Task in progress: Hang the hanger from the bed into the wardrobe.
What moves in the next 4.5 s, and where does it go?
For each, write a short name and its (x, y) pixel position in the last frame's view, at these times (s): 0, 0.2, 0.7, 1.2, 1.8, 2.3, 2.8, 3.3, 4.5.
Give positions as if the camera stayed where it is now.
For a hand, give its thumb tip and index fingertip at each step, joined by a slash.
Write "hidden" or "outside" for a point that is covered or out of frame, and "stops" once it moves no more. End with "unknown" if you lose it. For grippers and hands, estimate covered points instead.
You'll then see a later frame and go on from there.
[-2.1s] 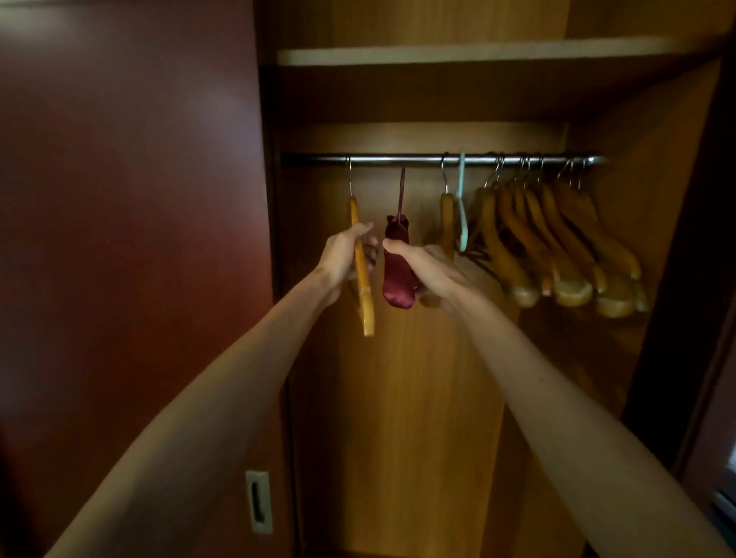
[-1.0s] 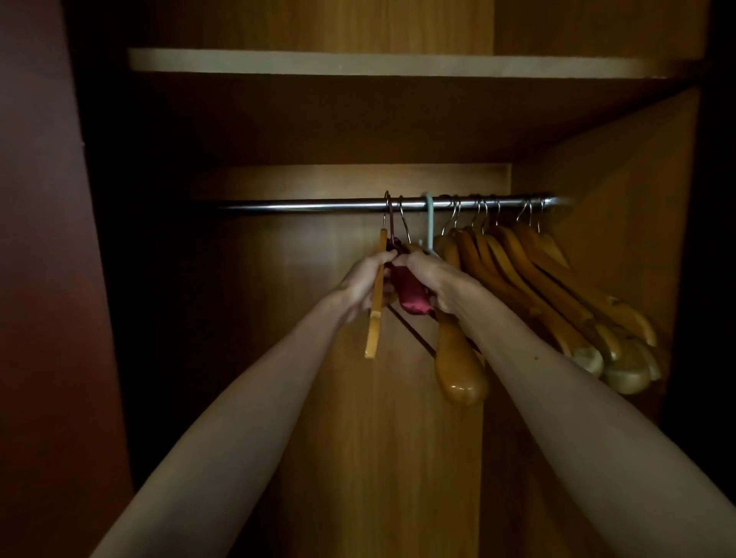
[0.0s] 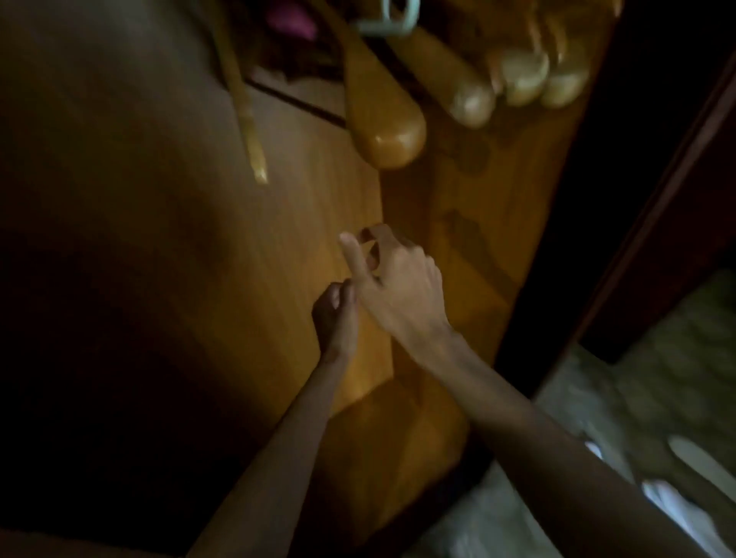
left hand: (349, 284)/(358, 295) (422, 364)/(422, 376) outside outside outside unknown
right hand: (344, 233)/(360, 239) (423, 331)/(434, 337) outside outside unknown

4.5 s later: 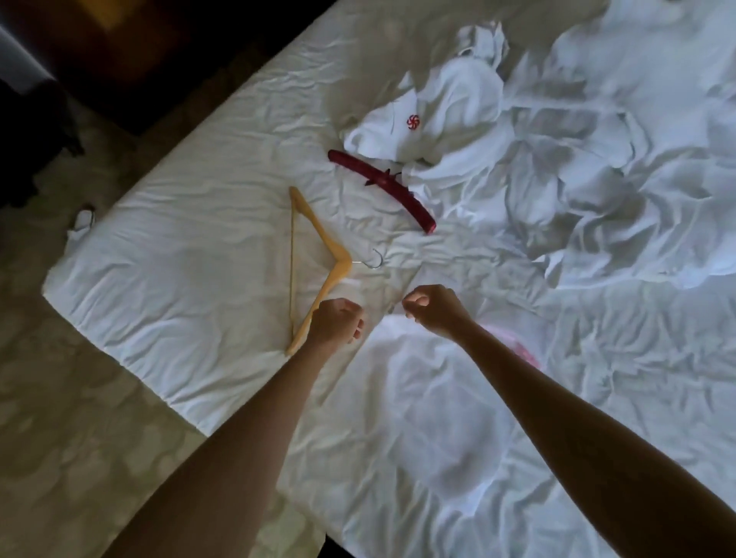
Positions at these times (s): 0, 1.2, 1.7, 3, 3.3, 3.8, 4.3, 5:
wide wooden hanger: (336, 266) (326, 261) (305, 274) (193, 430) outside outside outside outside
red padded hanger: (388, 184) (380, 216) (357, 255) (199, 368) outside hidden hidden hidden
left hand: (357, 311)/(362, 317) (327, 281)/(317, 289) (305, 296)/(298, 307) (166, 389)/(197, 427) outside unknown
right hand: (408, 306)/(405, 312) (389, 251)/(396, 257) (346, 293)/(350, 301) (173, 399)/(220, 422) outside unknown

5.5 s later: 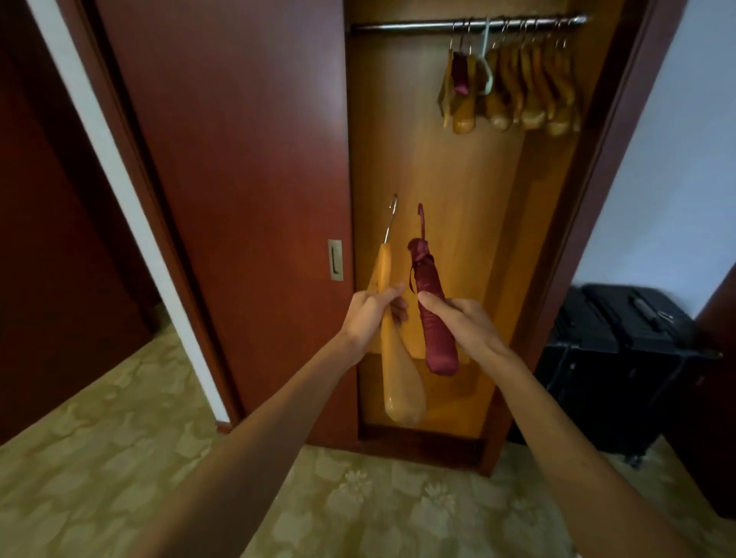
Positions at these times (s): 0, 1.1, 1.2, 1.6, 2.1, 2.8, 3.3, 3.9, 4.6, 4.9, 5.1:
wide wooden hanger: (390, 322) (408, 94) (410, 90) (413, 88) (425, 106) (428, 114) (428, 114) hidden hidden hidden hidden
red padded hanger: (431, 304) (423, 62) (426, 59) (427, 58) (437, 72) (438, 74) hidden hidden hidden hidden hidden
left hand: (404, 285)/(406, 311) (414, 51)/(419, 68) (417, 47)/(420, 66) (421, 45)/(425, 61) (433, 60)/(439, 70) (417, 98)/(426, 109) (454, 231)/(448, 238) (470, 350)/(459, 351) (439, 532)/(434, 512) outside outside
right hand: (420, 294)/(422, 321) (419, 42)/(414, 60) (423, 39)/(418, 56) (426, 42)/(423, 59) (439, 64)/(432, 68) (443, 93)/(430, 107) (452, 244)/(453, 253) (468, 373)/(463, 378) (368, 540)/(365, 530) outside outside

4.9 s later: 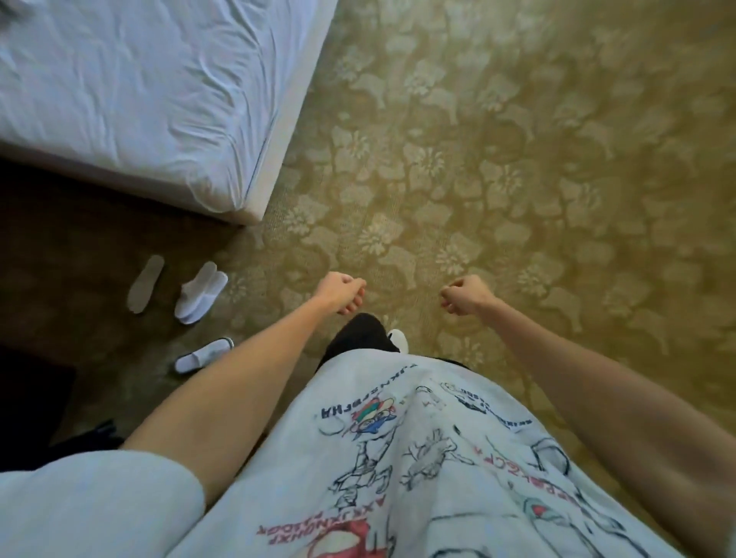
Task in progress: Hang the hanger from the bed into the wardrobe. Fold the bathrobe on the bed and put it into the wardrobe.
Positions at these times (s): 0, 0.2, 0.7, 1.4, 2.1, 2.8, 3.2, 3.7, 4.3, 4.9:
left hand: (362, 283)/(362, 298) (340, 260)/(342, 271) (320, 80)/(323, 84) outside outside outside outside outside outside outside
right hand: (446, 292)/(443, 302) (407, 212)/(404, 219) (404, 29)/(404, 41) outside outside outside outside outside outside outside

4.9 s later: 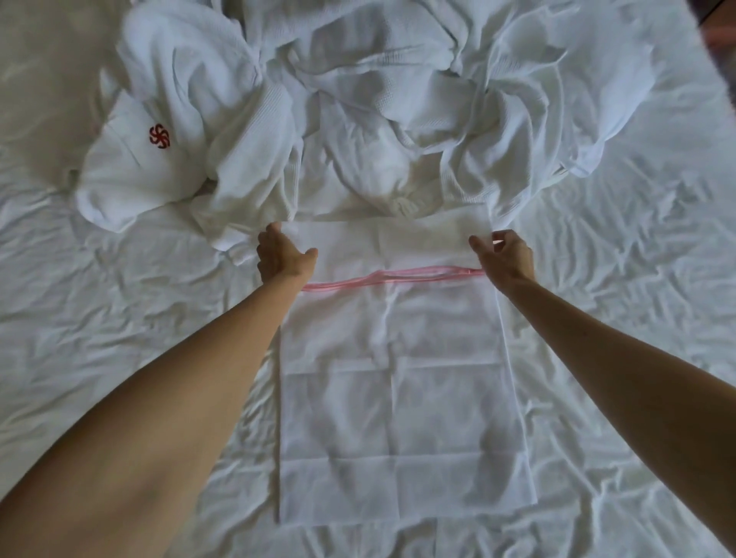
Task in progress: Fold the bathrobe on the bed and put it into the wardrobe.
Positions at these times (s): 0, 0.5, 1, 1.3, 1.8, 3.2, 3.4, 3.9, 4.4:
white mesh laundry bag with pink zipper: (397, 366) (401, 404) (349, 443) (210, 457) (186, 436) stops
white bathrobe with blue logo: (443, 92) (443, 92) (443, 92) (443, 92) (443, 92) (443, 92) (443, 92) (429, 158) (457, 271)
left hand: (314, 249)/(277, 230) (306, 330)/(294, 349) (243, 370)/(223, 370) (90, 403)/(66, 402) (325, 265)/(318, 231) (443, 251)/(430, 199) (435, 132)/(463, 84) (411, 75)/(410, 81) (481, 263)/(476, 275)
right hand: (474, 237)/(487, 240) (482, 318)/(479, 333) (409, 372)/(421, 391) (265, 378)/(286, 377) (444, 224)/(464, 225) (541, 295)/(552, 307) (522, 217)/(539, 219) (460, 162)/(472, 169) (543, 281)/(550, 304)

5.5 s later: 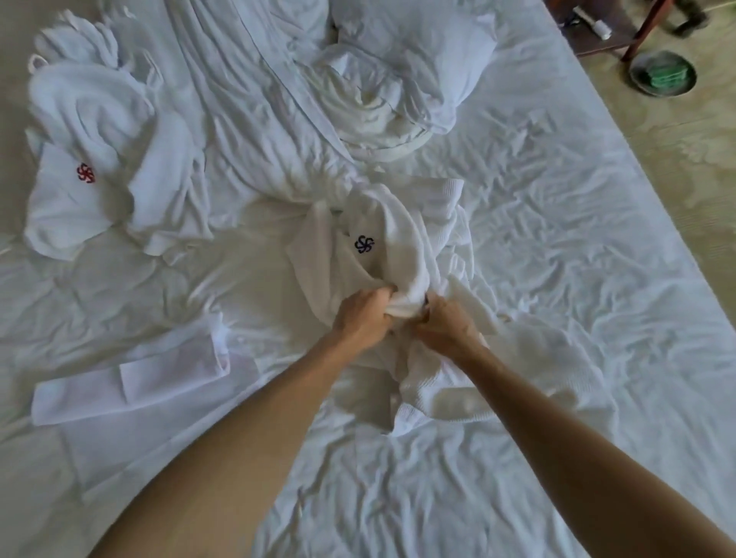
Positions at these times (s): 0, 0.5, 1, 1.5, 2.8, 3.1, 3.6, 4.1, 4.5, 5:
white bathrobe with blue logo: (425, 299) (394, 346) (444, 361) (474, 380) (383, 335) (394, 359) (381, 368) (401, 362) (403, 353) (350, 337)
left hand: (388, 311)/(391, 298) (416, 444)/(421, 412) (505, 501)/(501, 469) (464, 361)/(458, 355) (289, 347)/(291, 351) (268, 425)/(263, 421) (277, 368)/(279, 342) (406, 416)/(389, 396) (367, 361)/(344, 351) (333, 367)/(308, 408)
right hand: (409, 321)/(416, 311) (389, 314)/(410, 311) (547, 369)/(545, 385) (554, 344)/(558, 347) (398, 247)/(383, 241) (372, 420)/(376, 399) (429, 421)/(443, 415) (479, 505)/(510, 438) (509, 294)/(497, 281) (339, 230)/(327, 216)

